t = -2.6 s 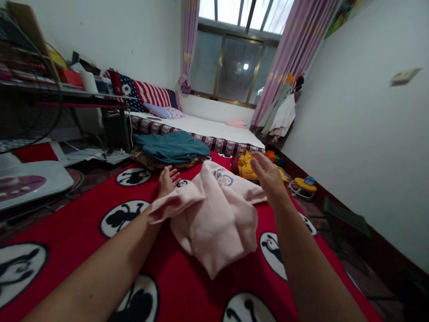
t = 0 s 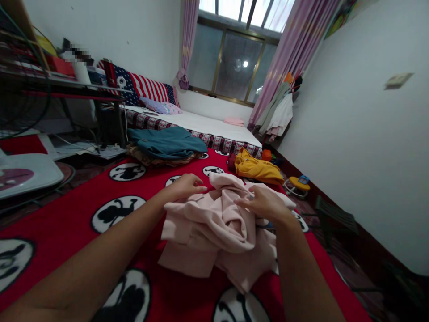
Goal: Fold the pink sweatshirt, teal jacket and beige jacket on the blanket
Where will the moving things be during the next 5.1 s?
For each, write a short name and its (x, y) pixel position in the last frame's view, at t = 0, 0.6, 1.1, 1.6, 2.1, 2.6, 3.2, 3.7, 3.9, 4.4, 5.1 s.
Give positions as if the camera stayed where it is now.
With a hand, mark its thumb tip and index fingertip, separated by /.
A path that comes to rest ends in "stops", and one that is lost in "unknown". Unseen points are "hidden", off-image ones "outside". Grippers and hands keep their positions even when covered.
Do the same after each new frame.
pink sweatshirt: (221, 224) (220, 226) (224, 219) (227, 214) (231, 218) (233, 211) (229, 202) (227, 231) (214, 238) (217, 241) (220, 235)
right hand: (236, 199)/(248, 197) (231, 192)/(233, 193) unknown

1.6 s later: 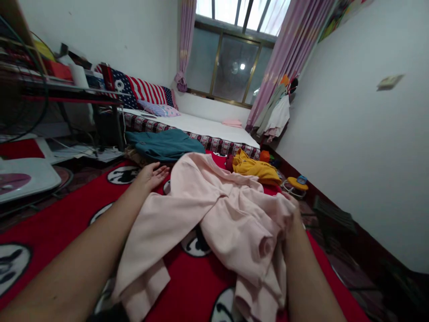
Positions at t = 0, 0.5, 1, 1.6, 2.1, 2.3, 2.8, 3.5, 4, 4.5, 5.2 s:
pink sweatshirt: (225, 215) (229, 218) (230, 212) (226, 203) (223, 232) (212, 239) (215, 242) (218, 236) (217, 233) (215, 231) (209, 230)
left hand: (160, 162)/(162, 160) (218, 226)/(232, 199) (163, 174)/(171, 173) (211, 239)/(227, 205) (160, 194)/(155, 196) (185, 216)/(189, 213) (217, 202)/(216, 191) (219, 203)/(220, 193) unknown
right hand: (274, 182)/(276, 179) (253, 186)/(254, 181) (265, 206)/(255, 198) (273, 185)/(269, 182) (282, 174)/(275, 172) (269, 181)/(270, 180) (260, 202)/(266, 193) (255, 191)/(257, 180) unknown

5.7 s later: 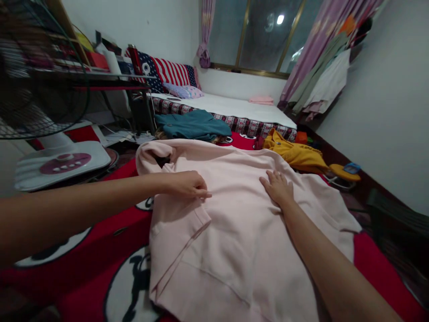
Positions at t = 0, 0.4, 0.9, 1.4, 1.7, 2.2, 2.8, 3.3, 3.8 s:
pink sweatshirt: (231, 219) (219, 220) (230, 217) (237, 213) (234, 209) (234, 209) (237, 219) (237, 224) (240, 220)
left hand: (210, 191)/(203, 196) (157, 196)/(151, 192) (241, 171)/(238, 167) (231, 157)/(232, 150) (220, 154)/(219, 149) (234, 154)/(232, 144) (233, 168)/(227, 158) (232, 172)/(226, 161) (232, 172)/(226, 162)
right hand: (262, 177)/(267, 171) (262, 177)/(267, 171) (263, 178)/(267, 172) (301, 180)/(313, 170) (288, 174)/(302, 165) (293, 164)/(291, 164) (288, 204)/(284, 195) (333, 255)/(342, 247) unknown

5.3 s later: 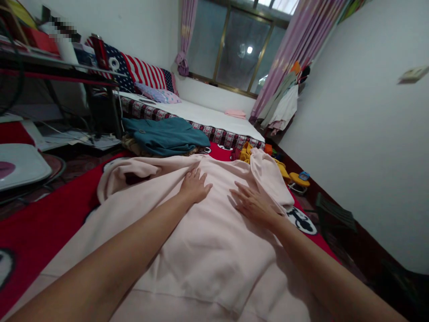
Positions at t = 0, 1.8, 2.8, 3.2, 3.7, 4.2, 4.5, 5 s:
pink sweatshirt: (214, 233) (208, 235) (216, 242) (230, 239) (224, 233) (222, 223) (226, 222) (222, 216)
left hand: (212, 183)/(206, 173) (181, 118)/(170, 112) (143, 243)/(146, 225) (231, 268)/(232, 269) (197, 183)/(206, 177) (198, 183)/(207, 178) (202, 184)/(209, 183) (204, 184)/(210, 183)
right hand: (241, 201)/(237, 189) (213, 207)/(203, 202) (226, 196)/(220, 188) (250, 192)/(247, 184) (256, 187)/(251, 197) unknown

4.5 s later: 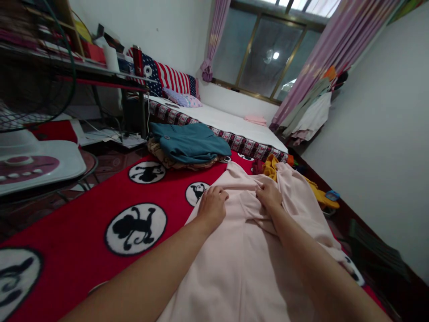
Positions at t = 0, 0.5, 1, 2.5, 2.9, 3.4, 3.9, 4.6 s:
pink sweatshirt: (245, 246) (240, 238) (242, 237) (263, 280) (256, 275) (253, 274) (253, 271) (258, 285)
left hand: (222, 199)/(229, 198) (224, 200)/(230, 198) (229, 201)/(229, 187) (241, 207)/(234, 196) (241, 210)/(236, 196) (234, 194)/(237, 193) (235, 204)/(240, 201) (206, 299)/(221, 276)
right hand: (258, 184)/(258, 186) (230, 162)/(235, 160) (225, 159)/(225, 157) outside (326, 235)/(319, 224) unknown

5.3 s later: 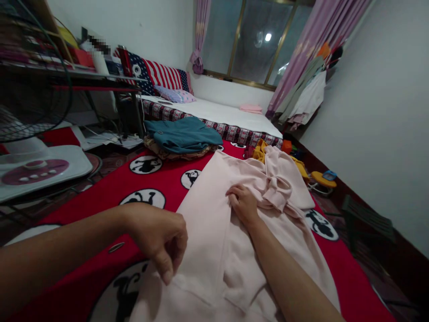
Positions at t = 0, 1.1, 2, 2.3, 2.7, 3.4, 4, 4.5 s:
pink sweatshirt: (235, 233) (231, 215) (229, 226) (226, 228) (233, 234) (233, 230) (234, 220) (228, 225)
left hand: (172, 280)/(179, 273) (203, 174)/(202, 172) (202, 174)/(205, 171) (202, 173)/(205, 172) (217, 189)/(221, 184) (207, 168)/(212, 169) (206, 171)/(206, 168) (206, 172)/(207, 167)
right hand: (233, 192)/(226, 192) (232, 157)/(233, 158) (216, 160)/(214, 155) (207, 207)/(206, 190) (259, 187)/(265, 175) (301, 152)/(294, 156) (205, 273)/(201, 229) (205, 291)/(187, 273)

